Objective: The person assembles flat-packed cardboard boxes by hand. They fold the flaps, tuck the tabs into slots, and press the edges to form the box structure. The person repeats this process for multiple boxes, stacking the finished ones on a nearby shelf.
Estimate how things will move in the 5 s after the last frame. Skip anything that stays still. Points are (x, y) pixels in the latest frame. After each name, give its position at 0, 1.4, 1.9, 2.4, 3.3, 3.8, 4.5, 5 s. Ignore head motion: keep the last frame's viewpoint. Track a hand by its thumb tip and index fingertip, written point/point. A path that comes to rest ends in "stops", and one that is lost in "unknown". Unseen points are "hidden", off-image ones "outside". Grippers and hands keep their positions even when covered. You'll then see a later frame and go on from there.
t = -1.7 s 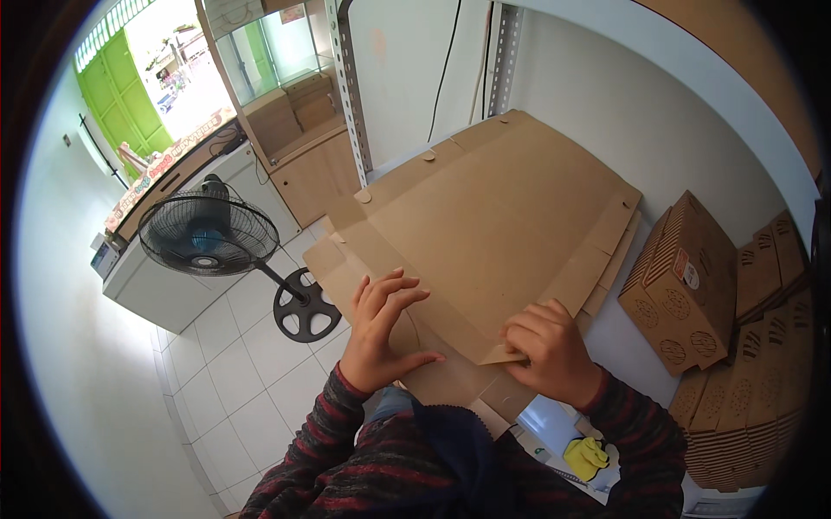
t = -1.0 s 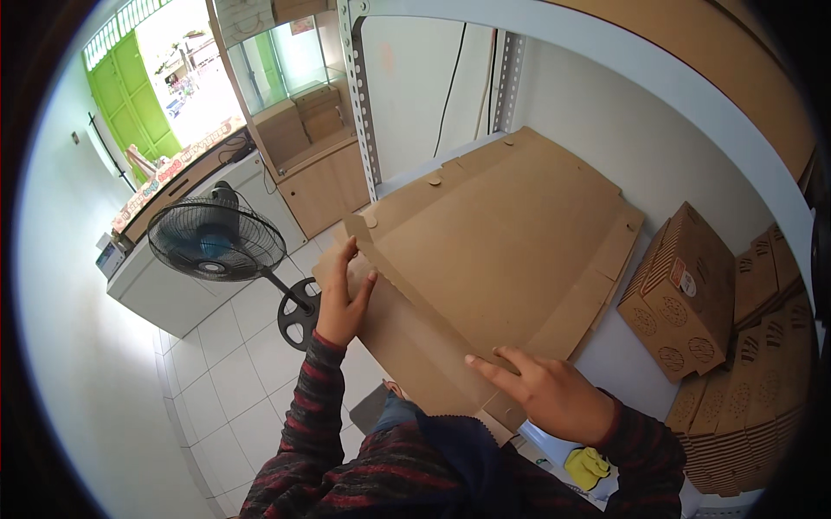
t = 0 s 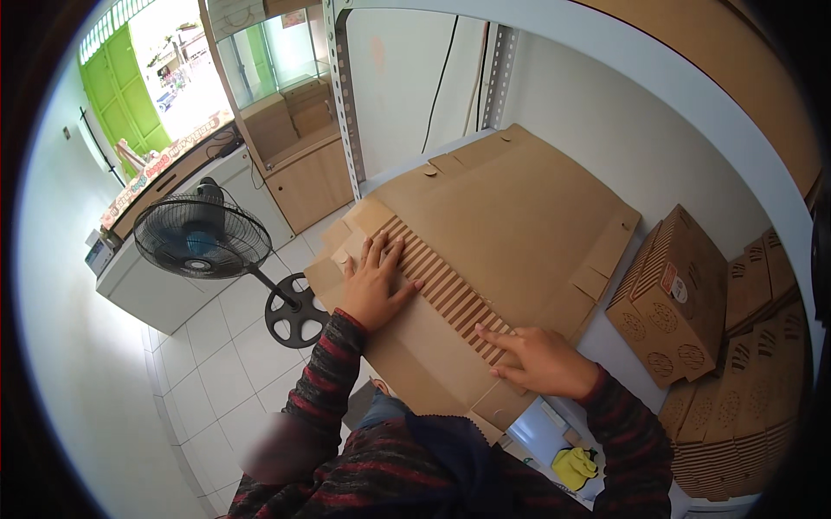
flat brown cardboard pizza box: (497, 234) (493, 234) (485, 228) (491, 231) (505, 235) (508, 235) (499, 233) (473, 241)
left hand: (418, 284)/(398, 238) (459, 388)/(464, 389) (458, 403)/(468, 386) (358, 224)/(344, 205) (388, 246)/(396, 230) (406, 277)/(402, 262) (367, 344)/(345, 278) (343, 343)/(336, 305)
right hand: (497, 371)/(480, 329) (526, 318)/(532, 283) (512, 320)/(519, 270) (535, 310)/(555, 300) (557, 316)/(576, 319) (575, 309)/(572, 308) (564, 302)/(563, 289) (524, 324)/(524, 284)

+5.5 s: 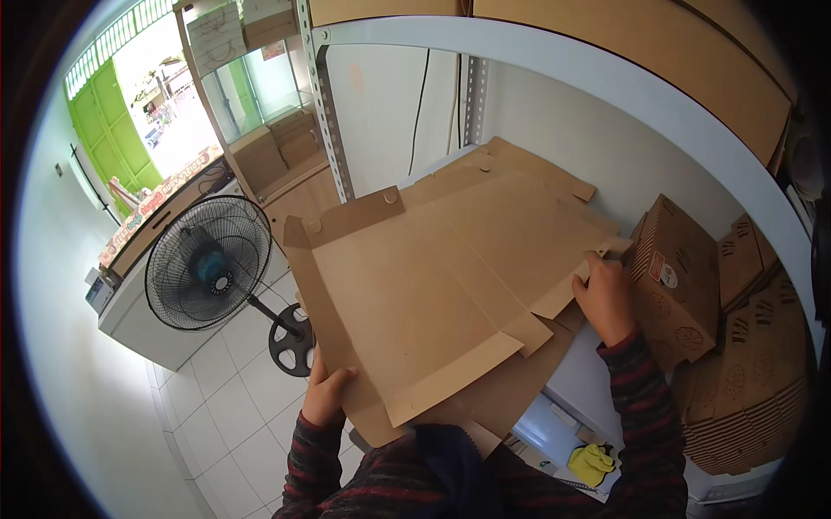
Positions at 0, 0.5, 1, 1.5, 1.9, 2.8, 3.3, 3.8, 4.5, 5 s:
flat brown cardboard pizza box: (465, 262) (501, 264) (504, 271) (496, 257) (494, 252) (497, 254) (505, 259) (502, 269) (495, 258) (491, 257)
left hand: (351, 375)/(336, 328) (364, 336)/(361, 286) (386, 295)/(385, 234) (463, 332)/(472, 321) (485, 294)/(476, 286) (465, 343)/(467, 323) (408, 312)/(426, 296) (385, 311)/(410, 267) (533, 400)/(537, 387) (523, 378)/(523, 372)
right hand: (579, 278)/(588, 266) (649, 279)/(654, 253) (577, 386)/(581, 379) (576, 352)/(577, 351) (565, 309)/(572, 275) (640, 298)/(651, 271) (675, 303)/(673, 289) (566, 408)/(584, 396) (576, 402)/(600, 391) (587, 365)/(601, 334)

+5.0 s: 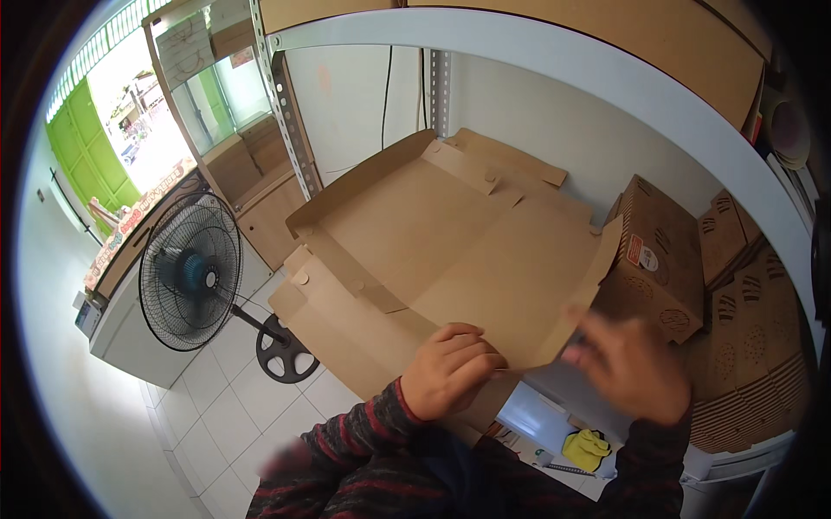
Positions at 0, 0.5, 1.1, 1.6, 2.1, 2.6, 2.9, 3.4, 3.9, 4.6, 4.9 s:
flat brown cardboard pizza box: (457, 249) (453, 261) (464, 265) (471, 222) (475, 234) (443, 236) (448, 237) (448, 229) (450, 227) (442, 231) (433, 231)
left hand: (499, 372)/(499, 365) (459, 412)/(462, 409) (495, 422)/(508, 412) (490, 417)/(508, 407) (363, 310)/(362, 303) (305, 339)/(303, 314) (349, 350)/(351, 331) (367, 286)/(357, 278) (380, 284)/(376, 258) (456, 392)/(455, 369) (429, 363)/(423, 368)
right hand: (565, 355)/(579, 322) (623, 229)/(646, 186) (632, 247)/(618, 239) (687, 242)/(674, 224) (635, 284)/(636, 266) (525, 420)/(515, 353) (522, 387)/(520, 374) (513, 329)/(515, 317) (515, 335)/(522, 315) (498, 367)/(496, 359) (510, 359)/(499, 335)

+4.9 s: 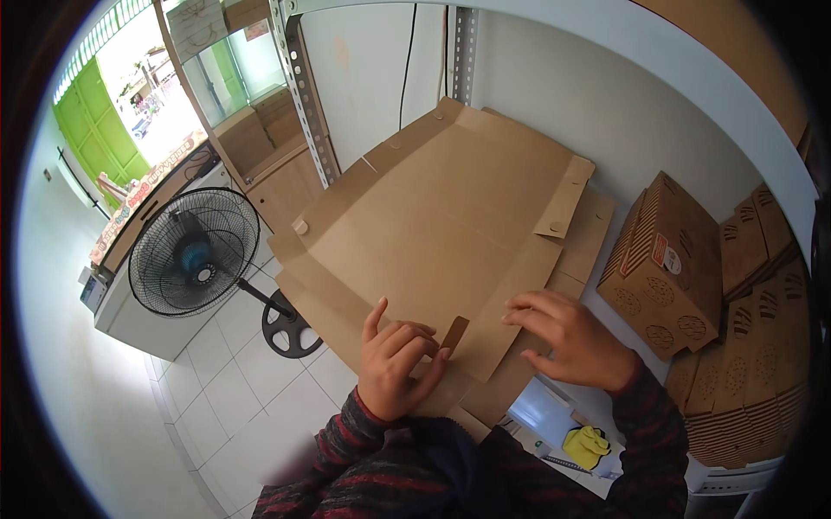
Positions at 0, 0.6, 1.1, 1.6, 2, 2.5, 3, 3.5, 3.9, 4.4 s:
left hand: (441, 352)/(434, 358) (434, 348)/(436, 340) (440, 329)/(444, 324) (451, 359)/(470, 333) (457, 358)/(470, 333) (458, 357)/(464, 338) (458, 356)/(463, 335) (460, 358)/(462, 340) (460, 358)/(462, 340) (458, 353)/(466, 333)
right hand: (524, 353)/(514, 328) (488, 361)/(485, 357) (484, 354)/(485, 353) (489, 359)/(473, 348) (490, 358)/(475, 347) (487, 354)/(477, 351) (481, 350)/(476, 341) stops

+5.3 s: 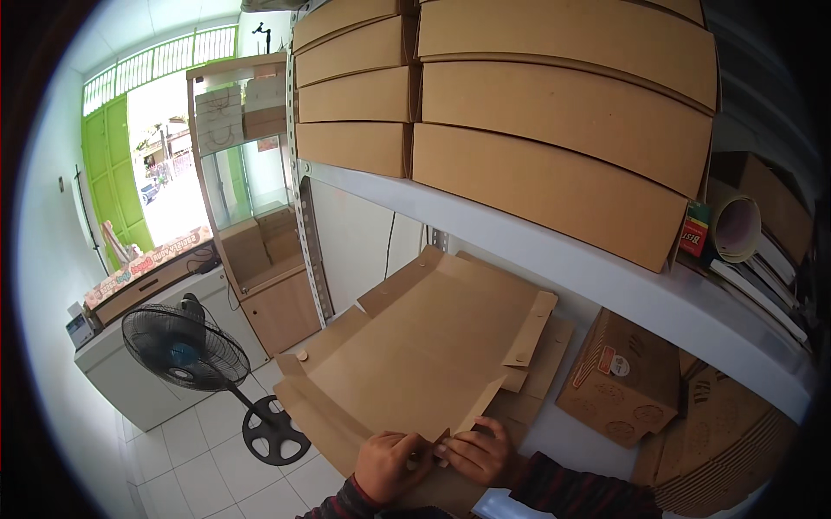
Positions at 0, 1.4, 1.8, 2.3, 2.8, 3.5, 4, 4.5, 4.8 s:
flat brown cardboard pizza box: (431, 340) (424, 342) (425, 340) (425, 340) (425, 341) (425, 343) (423, 342) (420, 353) (419, 352)
left hand: (431, 456)/(423, 452) (433, 461)/(441, 444) (429, 459)/(435, 442) (440, 466)/(441, 450) (431, 461)/(434, 456) (438, 457)/(431, 461) (436, 456)/(432, 453) (314, 420)/(287, 393) (290, 389)/(284, 371)
right hand: (447, 457)/(441, 450) (453, 456)/(448, 452) (451, 459)/(451, 454) (449, 452)/(443, 441) (447, 453)/(448, 443) (447, 450)/(446, 441) (443, 450)/(439, 428) (466, 468)/(493, 442) (438, 485)/(463, 452)

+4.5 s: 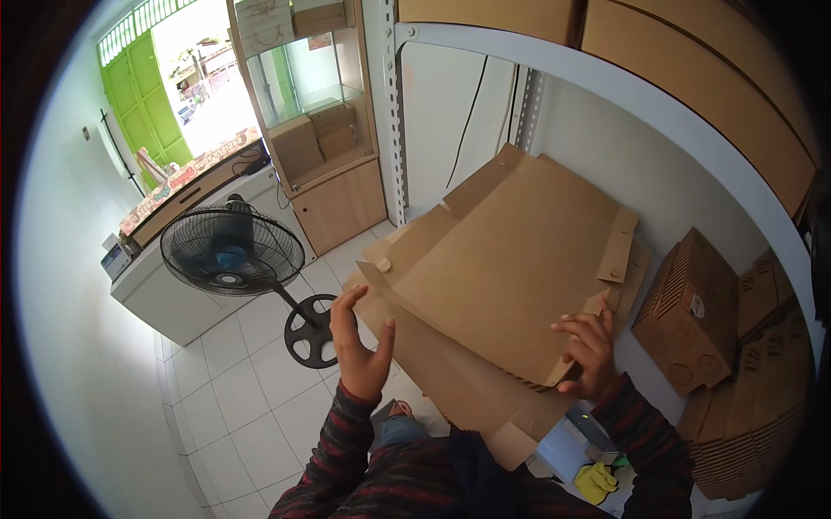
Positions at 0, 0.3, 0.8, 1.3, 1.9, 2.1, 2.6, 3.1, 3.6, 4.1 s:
flat brown cardboard pizza box: (517, 253) (511, 253) (509, 241) (510, 246) (541, 263) (539, 253) (552, 247) (485, 256) (459, 285) (475, 285)
left hand: (388, 324)/(362, 292) (358, 287)/(353, 267) (381, 263)/(395, 251) (412, 279)/(433, 258) (454, 257)/(458, 229) (459, 218)/(469, 232) (440, 170)/(472, 202) (378, 262)/(392, 251) (376, 305)/(377, 288) (486, 438)/(525, 407)
right hand: (552, 388)/(574, 362) (523, 406)/(551, 370) (562, 398)/(560, 392) (575, 388)/(606, 370) (616, 342)/(626, 318) (630, 338)/(637, 311) (659, 361)/(671, 328) (623, 295)/(619, 267) (568, 258)/(565, 228) (595, 431)/(612, 401)

